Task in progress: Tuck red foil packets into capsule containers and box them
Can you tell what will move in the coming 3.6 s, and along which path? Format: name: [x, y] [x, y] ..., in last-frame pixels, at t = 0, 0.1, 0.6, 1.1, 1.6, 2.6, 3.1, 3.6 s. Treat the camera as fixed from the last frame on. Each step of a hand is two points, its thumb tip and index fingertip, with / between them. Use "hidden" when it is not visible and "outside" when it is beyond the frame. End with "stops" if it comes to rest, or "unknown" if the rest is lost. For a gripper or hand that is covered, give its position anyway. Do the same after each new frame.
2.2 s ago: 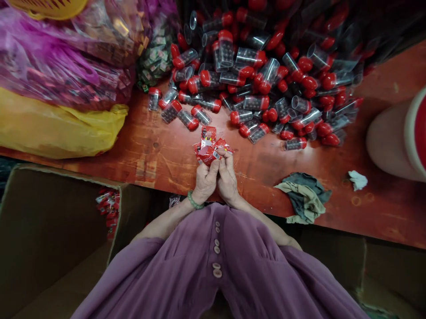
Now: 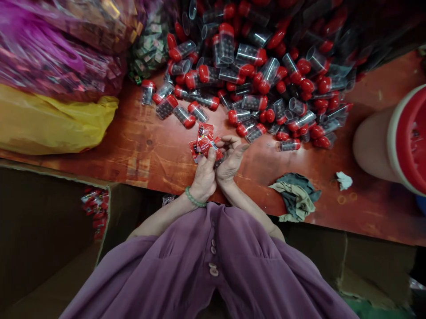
red foil packet: [206, 146] [207, 145] [206, 149] [211, 148] [213, 145] [218, 151] [216, 155] hidden
left hand: [214, 144]/[223, 147] [215, 144]/[223, 149] [209, 147]/[219, 152] [217, 153]/[216, 149] [215, 151]/[212, 166] [224, 159]/[225, 163] [223, 163]/[223, 163] unknown
right hand: [246, 143]/[222, 140] [243, 143]/[219, 140] [208, 169]/[216, 145] [211, 164]/[215, 157] [216, 159]/[213, 161] [220, 163]/[220, 162] [217, 168]/[226, 166] [220, 163]/[225, 152]

